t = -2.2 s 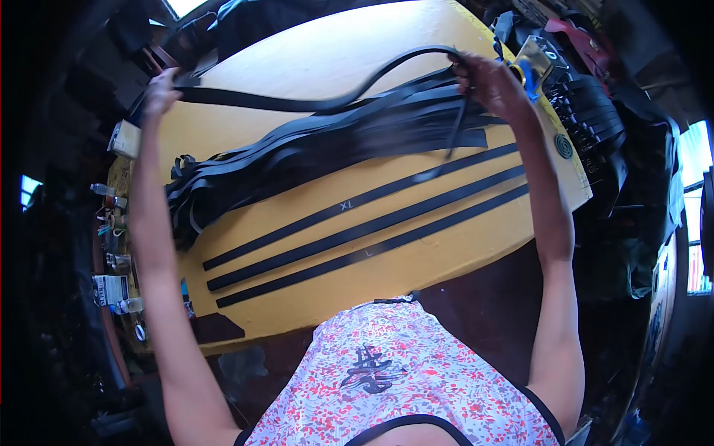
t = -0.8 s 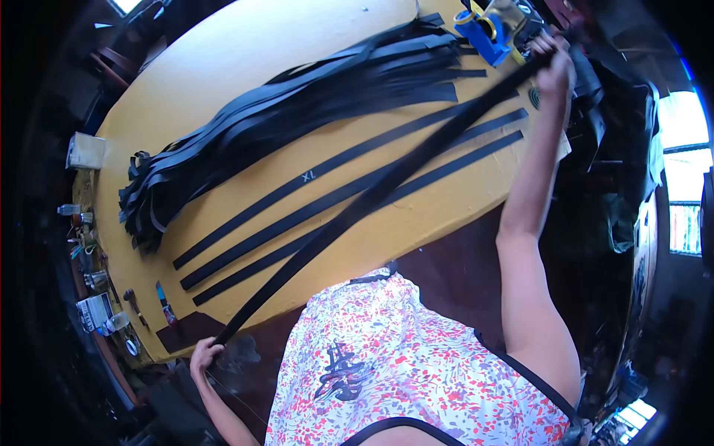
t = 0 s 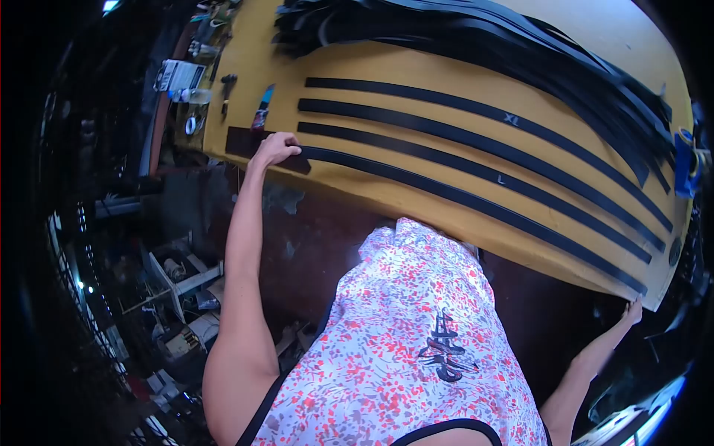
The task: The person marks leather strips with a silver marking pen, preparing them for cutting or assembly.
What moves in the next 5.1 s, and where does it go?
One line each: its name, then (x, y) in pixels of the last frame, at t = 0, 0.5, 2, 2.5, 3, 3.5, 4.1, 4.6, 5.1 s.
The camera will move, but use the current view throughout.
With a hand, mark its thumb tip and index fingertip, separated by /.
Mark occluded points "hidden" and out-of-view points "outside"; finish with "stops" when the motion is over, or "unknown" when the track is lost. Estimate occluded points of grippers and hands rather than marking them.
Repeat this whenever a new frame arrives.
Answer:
long black leather strip: (469, 200) (392, 176) (343, 173) (337, 170) (336, 169) (333, 169) (329, 167) stops
knife with bluish blade: (263, 108) (261, 104) (270, 168) (271, 168) (266, 167) (266, 169) (262, 165) stops
left hand: (299, 150)/(295, 146) (268, 115)/(261, 108) (264, 174)/(273, 171) (265, 174)/(274, 171) (260, 174)/(271, 170) stops
right hand: (640, 294)/(639, 296) (408, 165)/(410, 154) (289, 164)/(286, 154) (287, 162)/(284, 154) (288, 161)/(285, 155) (284, 161)/(280, 154) stops

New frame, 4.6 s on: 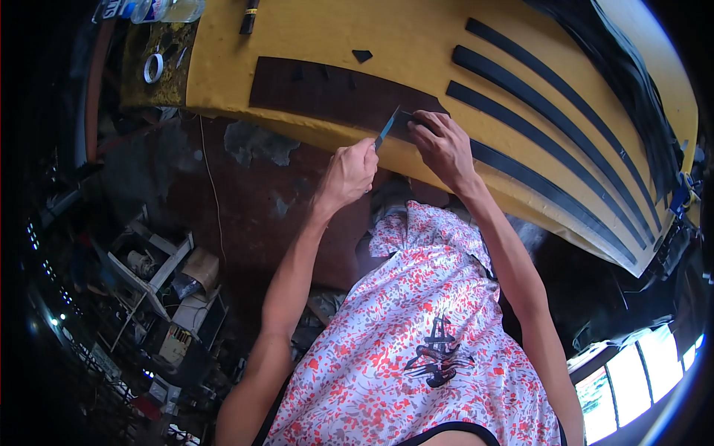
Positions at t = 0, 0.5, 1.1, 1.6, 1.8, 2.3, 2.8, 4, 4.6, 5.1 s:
knife with bluish blade: (380, 137) (381, 136) (392, 138) (395, 136) (395, 135) (398, 129) (399, 125) (398, 132) stops
left hand: (371, 147)/(375, 147) (373, 150)/(373, 150) (387, 176)/(385, 148) (390, 172)/(389, 146) (390, 172)/(390, 145) (396, 167)/(393, 140) (398, 163)/(393, 133) (394, 169)/(390, 141) (389, 171)/(387, 142) (390, 164)/(390, 136)

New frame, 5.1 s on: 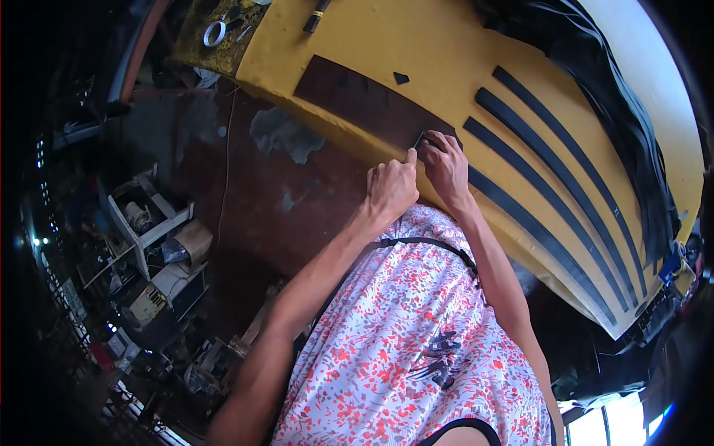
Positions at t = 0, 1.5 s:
knife with bluish blade: (415, 146) (381, 130)
left hand: (404, 174)/(410, 151) (356, 129)/(371, 118)

